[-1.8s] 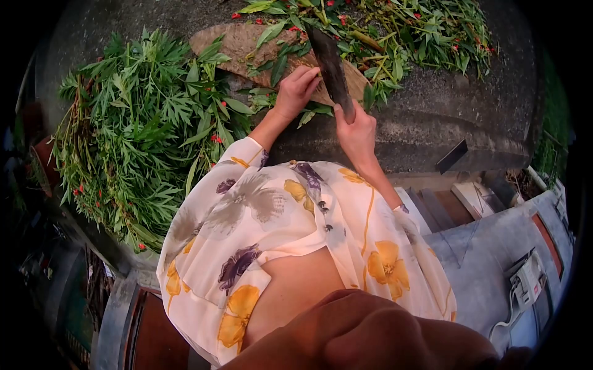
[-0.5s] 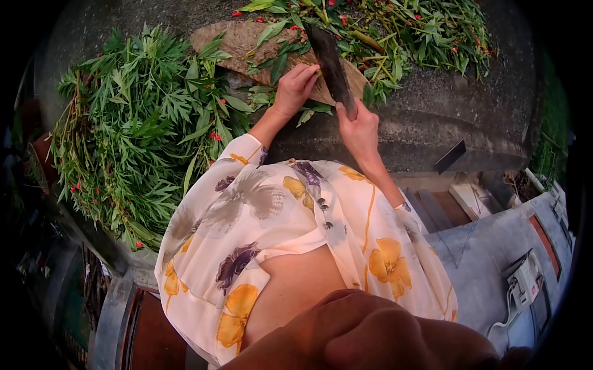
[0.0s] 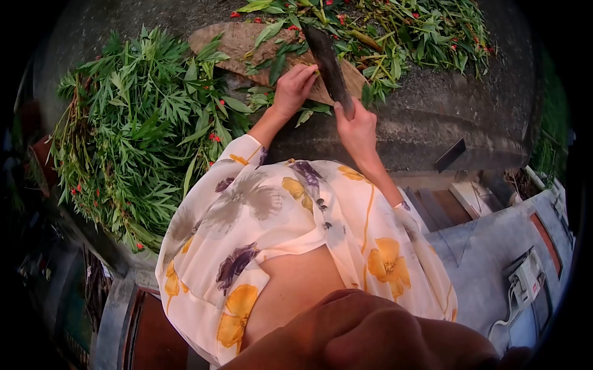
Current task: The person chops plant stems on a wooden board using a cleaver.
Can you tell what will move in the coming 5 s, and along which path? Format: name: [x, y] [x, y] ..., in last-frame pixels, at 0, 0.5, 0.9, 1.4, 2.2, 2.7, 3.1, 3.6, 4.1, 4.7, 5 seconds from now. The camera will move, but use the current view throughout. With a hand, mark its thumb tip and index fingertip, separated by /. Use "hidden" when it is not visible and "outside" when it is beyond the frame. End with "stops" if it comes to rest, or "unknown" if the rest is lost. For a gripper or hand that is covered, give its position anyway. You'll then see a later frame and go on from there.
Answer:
dark metal cleaver: [329, 67] [326, 69] [325, 69] [322, 72] [317, 76] [322, 81] [319, 74] [320, 78] [319, 78] [324, 71] [340, 73]
short green stem piece: [317, 72] [316, 72] [310, 70] [310, 71] [306, 77] [308, 76] [308, 75] [306, 75] [304, 75] [282, 79] [284, 72]
left hand: [313, 73]/[315, 64] [312, 73]/[315, 63] [308, 75]/[303, 66] [313, 79]/[313, 73] [310, 82]/[305, 75] [309, 84]/[310, 77] [309, 80]/[310, 73] [307, 85]/[309, 77] [307, 85]/[309, 76] [271, 75]/[274, 70] [276, 63]/[275, 61]

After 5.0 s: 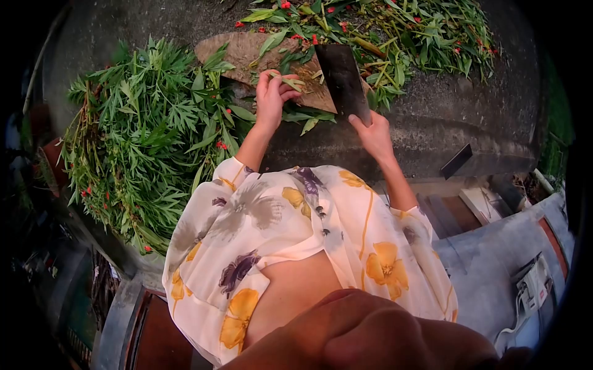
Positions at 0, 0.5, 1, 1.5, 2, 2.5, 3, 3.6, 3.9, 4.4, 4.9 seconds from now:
dark metal cleaver: [343, 81] [348, 77] [332, 95] [328, 102] [330, 103] [330, 109] [325, 104] [330, 96] [333, 96] [336, 98] [375, 90]
short green stem piece: [288, 81] [290, 74] [291, 72] [293, 74] [293, 75] [293, 75] [289, 72] [291, 72] [291, 72] [293, 71] [310, 63]
left hand: [279, 72]/[279, 70] [295, 73]/[293, 66] [294, 74]/[287, 62] [294, 79]/[292, 85] [295, 80]/[293, 87] [294, 80]/[293, 87] [295, 80]/[294, 87] [299, 86]/[293, 86] [294, 85]/[289, 85] [294, 81]/[290, 86] [310, 69]/[299, 67]
right hand: [351, 114]/[357, 119] [353, 110]/[359, 117] [351, 122]/[356, 122] [349, 128]/[353, 127] [351, 130]/[355, 129] [353, 134]/[355, 128] [353, 132]/[356, 125] [365, 120]/[363, 115] [373, 112]/[373, 106] [359, 126]/[364, 124] [372, 124]/[377, 132]

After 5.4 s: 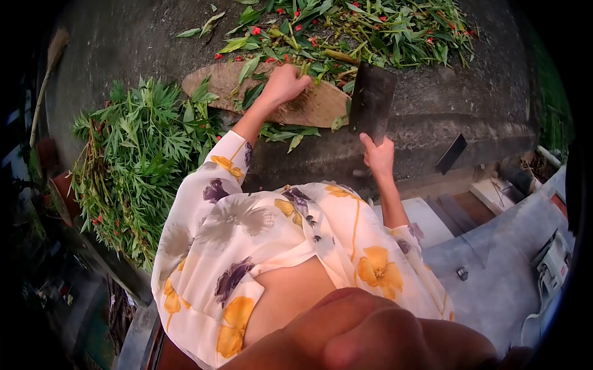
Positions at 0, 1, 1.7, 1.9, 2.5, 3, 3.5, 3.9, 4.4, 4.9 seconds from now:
dark metal cleaver: [372, 103] [326, 87] [302, 108] [291, 103] [285, 111] [290, 104] [288, 107] [287, 110] [295, 106] [300, 94]
thick yellow-green stem piece: [341, 56] [293, 94] [294, 102] [294, 101] [291, 107] [290, 105] [282, 121] [281, 123] [291, 108] [284, 109]
left hand: [306, 75]/[298, 80] [294, 98]/[290, 84] [290, 105]/[288, 93] [291, 105]/[289, 92] [287, 111]/[289, 96] [287, 107]/[285, 97] [288, 111]/[282, 102] [289, 117]/[283, 110] [287, 109]/[287, 104] [286, 112]/[280, 103]
right hand: [361, 131]/[367, 140] [327, 120]/[333, 128] [316, 127]/[323, 126] [318, 128]/[323, 123] [315, 140]/[319, 134] [314, 132]/[318, 126] [314, 133]/[318, 128] [313, 134]/[316, 126] [317, 125]/[319, 120] [317, 121]/[323, 120]

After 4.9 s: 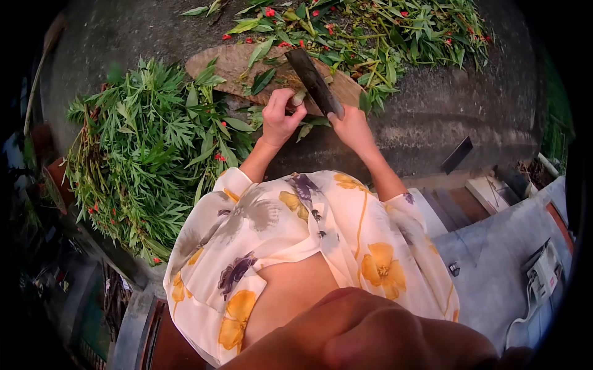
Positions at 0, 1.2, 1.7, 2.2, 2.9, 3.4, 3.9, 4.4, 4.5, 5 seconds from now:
dark metal cleaver: [314, 83] [302, 87] [301, 88] [300, 93] [302, 88] [306, 82] [303, 85] [303, 88] [303, 88] [303, 83]
left hand: [299, 101]/[294, 91] [297, 98]/[292, 86] [297, 96]/[295, 82] [296, 98]/[297, 81] [300, 99]/[297, 84] [300, 92]/[299, 80] [302, 98]/[296, 86] [298, 97]/[296, 91] [299, 100]/[298, 95] [295, 97]/[294, 88]
right hand: [331, 113]/[336, 111] [323, 117]/[331, 117] [323, 119]/[329, 117] [324, 124]/[328, 119] [325, 119]/[331, 119] [327, 113]/[332, 113] [324, 114]/[332, 117] [326, 117]/[331, 115] [326, 124]/[329, 120] [325, 108]/[330, 107]

